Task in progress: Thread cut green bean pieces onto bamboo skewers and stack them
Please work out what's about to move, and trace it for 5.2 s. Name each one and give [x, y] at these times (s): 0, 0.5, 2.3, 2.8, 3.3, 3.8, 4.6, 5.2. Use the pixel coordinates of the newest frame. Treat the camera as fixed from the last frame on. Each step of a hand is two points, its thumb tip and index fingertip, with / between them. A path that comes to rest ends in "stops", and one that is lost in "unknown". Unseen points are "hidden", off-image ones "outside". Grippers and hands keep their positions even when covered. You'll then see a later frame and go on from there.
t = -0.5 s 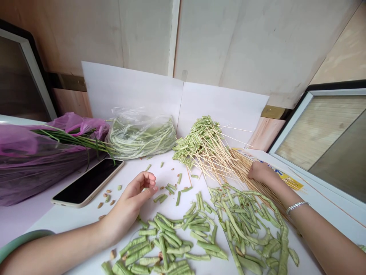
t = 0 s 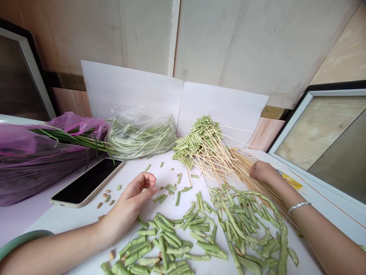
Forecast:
bamboo skewer: hidden hidden hidden [230, 176] [236, 198] [228, 202] [222, 225] [219, 230]
cut green bean piece: hidden hidden hidden hidden hidden [167, 225] [168, 211] [169, 212]
left hand: [159, 185]/[155, 185] [159, 184]/[154, 185] [164, 223]/[170, 224] [169, 222]/[168, 227] [158, 225]/[165, 222] [163, 227]/[175, 225] [173, 215]/[171, 208] [174, 218]/[171, 207]

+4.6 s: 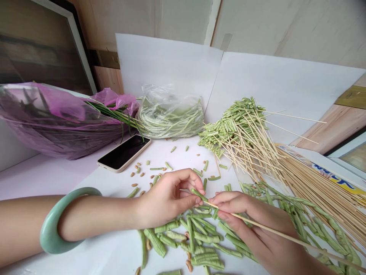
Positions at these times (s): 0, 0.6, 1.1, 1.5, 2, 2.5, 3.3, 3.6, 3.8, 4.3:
bamboo skewer: [277, 233] [274, 238] [270, 241] [277, 241] [290, 215] [277, 243] [292, 244] [291, 232] [288, 192] [282, 229]
cut green bean piece: [199, 196] [201, 198] [201, 202] [201, 202] [205, 198] [204, 204] [206, 215] [207, 209] [203, 195] [203, 210]
left hand: [204, 201]/[203, 194] [206, 204]/[203, 193] [208, 207]/[202, 192] [206, 208]/[202, 190] [212, 202]/[202, 187] [212, 208]/[200, 200] [215, 230]/[202, 211] [215, 216]/[201, 206] [210, 204]/[197, 194] [208, 216]/[202, 207]
right hand: [224, 212]/[222, 217] [226, 215]/[225, 222] [223, 216]/[223, 226] [219, 212]/[221, 223] [224, 200]/[224, 208] [218, 214]/[224, 229] [211, 218]/[216, 230] [217, 214]/[218, 211] [245, 193]/[246, 197] [228, 215]/[231, 227]

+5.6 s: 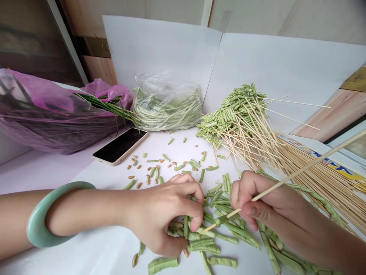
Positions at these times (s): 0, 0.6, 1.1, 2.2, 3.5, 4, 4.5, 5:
bamboo skewer: [283, 182] [285, 218] [301, 162] [283, 206] [299, 160] [293, 169] [289, 180] [285, 185]
cut green bean piece: [222, 220] [216, 234] [233, 205] [209, 190] [244, 165] [240, 173] [235, 181] [233, 183]
cut green bean piece: hidden hidden hidden [194, 182] [237, 164] [231, 171] [225, 178] [224, 181]
left hand: [180, 248]/[191, 235] [182, 248]/[192, 234] [192, 238]/[199, 218] [201, 189]/[193, 191] [186, 212]/[192, 205] [196, 182]/[198, 184] [199, 186]/[193, 187] [200, 187]/[192, 189]
right hand: [240, 201]/[244, 218] [230, 228]/[247, 243] [246, 184]/[253, 204] [230, 194]/[233, 211] [260, 156]/[273, 170] [260, 162]/[273, 179] [260, 172]/[269, 193] [258, 174]/[269, 196]

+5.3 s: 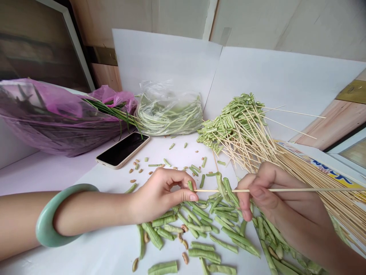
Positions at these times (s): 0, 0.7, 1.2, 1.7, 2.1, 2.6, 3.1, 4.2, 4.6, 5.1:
bamboo skewer: [277, 190] [279, 184] [272, 196] [274, 206] [277, 210] [277, 197] [269, 206] [266, 189] [269, 189] [269, 191]
cut green bean piece: [230, 191] [232, 180] [225, 187] [223, 191] [222, 193] [222, 192] [209, 192] [227, 183] stops
cut green bean piece: [221, 189] [224, 178] [217, 182] [215, 187] [215, 189] [214, 189] [203, 190] [221, 179] stops
cut green bean piece: [191, 187] [195, 177] [192, 179] [192, 181] [193, 183] [193, 189] [197, 191] [189, 172] stops
left hand: [201, 196]/[195, 199] [201, 183]/[194, 182] [199, 180]/[192, 183] [199, 183]/[194, 188] [199, 185]/[192, 189] [198, 191]/[195, 190] [200, 193]/[198, 193] [195, 171]/[191, 171] [196, 174]/[192, 169] [197, 176]/[193, 171]
right hand: [252, 185]/[258, 204] [249, 174]/[260, 191] [250, 188]/[258, 205] [248, 195]/[257, 212] [246, 198]/[253, 216] [243, 189]/[249, 208] [229, 193]/[234, 211] [248, 182]/[251, 196] stops

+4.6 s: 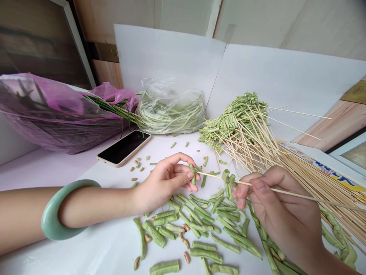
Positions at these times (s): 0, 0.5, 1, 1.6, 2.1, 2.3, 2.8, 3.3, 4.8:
bamboo skewer: [274, 190] [274, 192] [273, 200] [274, 205] [274, 208] [274, 210] [276, 212] [277, 201] [272, 199]
cut green bean piece: [232, 183] [231, 184] [229, 186] [228, 188] [226, 191] [224, 192] [222, 194] [223, 190] [219, 187]
cut green bean piece: [225, 179] [224, 180] [223, 183] [221, 184] [220, 187] [218, 188] [216, 190] [217, 187] [213, 184]
cut green bean piece: [193, 173] [194, 171] [193, 170] [191, 170] [190, 174] [191, 177] [190, 181] [192, 180] [193, 178]
left hand: [199, 174]/[195, 169] [200, 175]/[196, 170] [200, 176]/[193, 175] [201, 179]/[193, 174] [200, 182]/[193, 178] [199, 184]/[194, 179] [200, 189]/[194, 183] [201, 188]/[194, 181] [200, 182]/[192, 181]
right hand: [253, 182]/[259, 197] [251, 183]/[256, 198] [252, 190]/[257, 204] [251, 196]/[256, 209] [248, 198]/[255, 211] [247, 201]/[252, 214] [244, 200]/[250, 215] [243, 190]/[249, 207] [234, 189]/[241, 203]

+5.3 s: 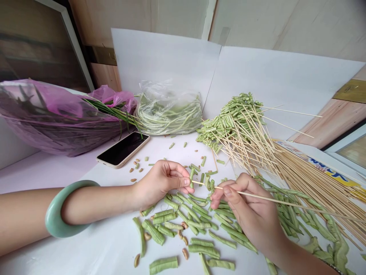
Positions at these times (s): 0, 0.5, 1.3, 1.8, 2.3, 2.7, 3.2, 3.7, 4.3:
bamboo skewer: [270, 199] [270, 204] [271, 209] [274, 179] [303, 153] [301, 135] [310, 133] [298, 147] [283, 192]
cut green bean piece: [213, 186] [210, 187] [205, 191] [222, 178] [246, 168] [242, 182] [242, 177] [240, 175] [240, 192]
cut green bean piece: [208, 184] [205, 184] [199, 192] [216, 179] [239, 171] [236, 186] [235, 180] [234, 178] [231, 194]
cut green bean piece: [192, 178] [192, 179] [195, 185] [210, 172] [232, 167] [229, 188] [229, 182] [226, 176] [222, 188]
left hand: [198, 181]/[191, 181] [197, 183]/[191, 182] [201, 190]/[195, 188] [195, 184]/[194, 180] [200, 223]/[212, 208] [205, 249]/[222, 213] [202, 216]/[212, 205] [195, 195]/[202, 194] [201, 186]/[195, 189]
right hand: [227, 189]/[231, 201] [224, 190]/[230, 202] [213, 194]/[219, 203] [235, 177]/[237, 180] [263, 159]/[264, 162] [253, 168]/[244, 169] [254, 167]/[251, 176] [254, 164]/[253, 174] [264, 188]/[263, 196]

